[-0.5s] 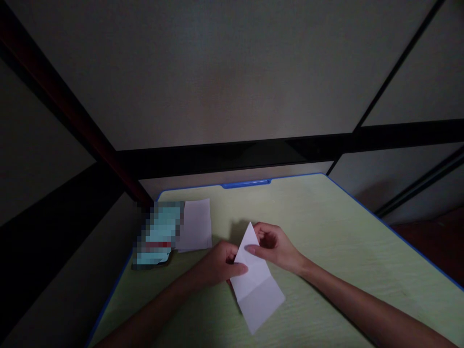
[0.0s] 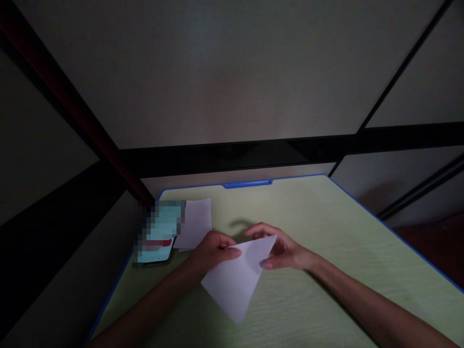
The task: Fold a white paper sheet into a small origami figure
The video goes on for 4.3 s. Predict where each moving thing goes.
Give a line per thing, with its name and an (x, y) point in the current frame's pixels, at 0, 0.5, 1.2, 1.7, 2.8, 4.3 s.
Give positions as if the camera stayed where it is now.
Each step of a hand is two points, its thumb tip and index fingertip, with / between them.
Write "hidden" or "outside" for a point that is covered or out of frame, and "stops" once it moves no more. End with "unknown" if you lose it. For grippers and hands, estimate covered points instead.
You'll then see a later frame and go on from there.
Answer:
white origami paper sheet: (238, 274) (234, 303) (238, 305) (238, 280) (241, 276) (243, 264)
left hand: (241, 253)/(237, 259) (247, 281)/(245, 281) (248, 278)/(245, 279) (241, 260)/(238, 263) (246, 250)/(242, 264) (241, 244)/(238, 262)
right hand: (263, 268)/(248, 236) (276, 288)/(258, 290) (267, 293)/(265, 296) (252, 253)/(263, 262) (249, 244)/(261, 256) (254, 238)/(259, 245)

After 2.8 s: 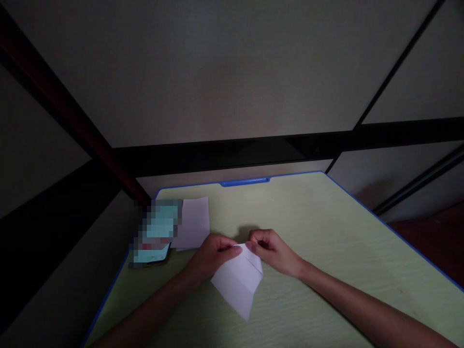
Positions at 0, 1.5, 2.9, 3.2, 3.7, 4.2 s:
white origami paper sheet: (239, 275) (240, 263) (238, 259) (240, 258) (256, 274) (251, 275)
left hand: (243, 249)/(240, 263) (238, 243)/(236, 260) (234, 235)/(231, 252) (233, 236)/(230, 253) (246, 252)/(236, 270) (243, 249)/(228, 266)
right hand: (246, 243)/(258, 254) (251, 237)/(256, 243) (247, 236)/(259, 249) (249, 233)/(266, 249) (252, 233)/(263, 244) (246, 237)/(257, 250)

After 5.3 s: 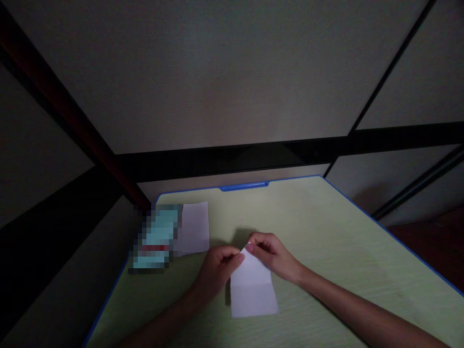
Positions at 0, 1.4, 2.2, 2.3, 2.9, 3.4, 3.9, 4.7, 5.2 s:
white origami paper sheet: (252, 280) (246, 269) (245, 266) (245, 265) (245, 262) (247, 269) (246, 265) (227, 232) (266, 261)
left hand: (245, 255)/(237, 271) (237, 246)/(231, 255) (241, 251)/(241, 247) (241, 251)/(241, 246) (237, 251)/(239, 239) (243, 259)/(244, 239) (228, 245)/(237, 238) (215, 227)/(208, 242) (236, 240)/(244, 235)
right hand: (246, 245)/(252, 257) (247, 248)/(247, 236) (247, 252)/(241, 230) (247, 248)/(240, 232) (255, 234)/(249, 244) (248, 242)/(238, 241) (246, 245)/(240, 247) (247, 254)/(248, 226) (268, 217)/(275, 203)

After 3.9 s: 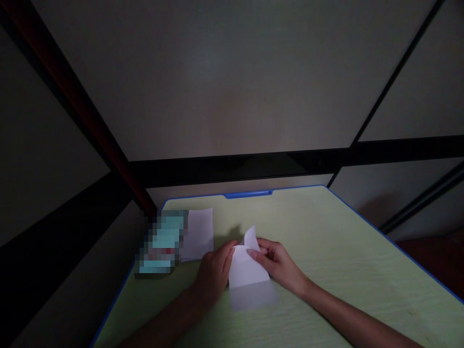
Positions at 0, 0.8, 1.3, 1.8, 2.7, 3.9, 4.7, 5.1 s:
white origami paper sheet: (249, 273) (232, 238) (269, 268) (249, 267) (245, 277) (244, 278) (243, 297) (244, 289)
left hand: (233, 251)/(241, 245) (220, 233)/(213, 248) (240, 247)/(248, 242) (245, 258)/(242, 255) (244, 263)/(242, 264) (241, 258)/(244, 251) (247, 274)/(245, 266) (247, 279)/(249, 277)
right hand: (249, 252)/(244, 254) (250, 261)/(252, 233) (271, 225)/(278, 212) (274, 220)/(261, 227) (257, 272)/(247, 248) (245, 265)/(244, 264) (251, 266)/(259, 268) (250, 258)/(257, 260)

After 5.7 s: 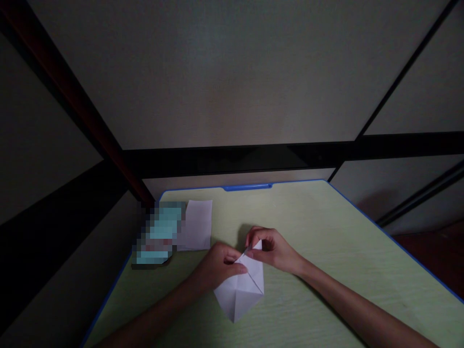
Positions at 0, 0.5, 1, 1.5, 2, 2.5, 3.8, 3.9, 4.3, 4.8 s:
white origami paper sheet: (243, 282) (243, 281) (241, 272) (236, 256) (236, 254) (237, 256) (245, 277) stops
left hand: (246, 271)/(246, 277) (247, 265)/(239, 276) (246, 254)/(240, 268) (235, 235)/(235, 246) (234, 234)/(237, 240) (234, 237)/(236, 242) (247, 259)/(241, 273) (247, 260)/(241, 273) (245, 258)/(239, 270) (246, 259)/(243, 271)
right hand: (246, 254)/(253, 256) (247, 253)/(253, 254) (249, 243)/(250, 224) (248, 254)/(249, 252) (251, 240)/(252, 248) (251, 244)/(252, 250) (255, 232)/(253, 237) (255, 233)/(253, 239) (252, 244)/(253, 247) (250, 247)/(250, 249)

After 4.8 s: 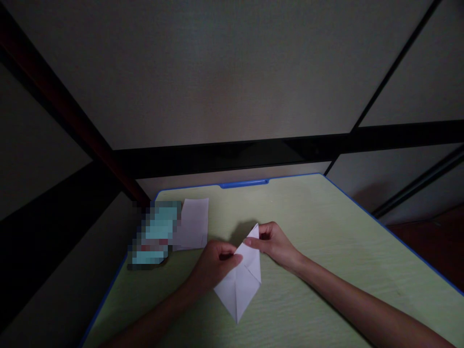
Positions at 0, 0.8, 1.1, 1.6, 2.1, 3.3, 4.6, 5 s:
white origami paper sheet: (241, 275) (240, 275) (242, 276) (240, 276) (238, 272) (234, 258) (262, 307) (296, 299)
left hand: (242, 256)/(239, 268) (244, 255)/(234, 271) (244, 255)/(233, 271) (242, 253)/(234, 270) (240, 249)/(235, 266) (233, 238)/(231, 249) (241, 269)/(248, 279) (239, 279)/(241, 290)
right hand: (245, 244)/(245, 246) (247, 235)/(252, 241) (252, 226)/(261, 244) (248, 234)/(255, 251) (244, 243)/(250, 260) (243, 243)/(257, 256) (246, 276)/(252, 280) (272, 277)/(275, 278)

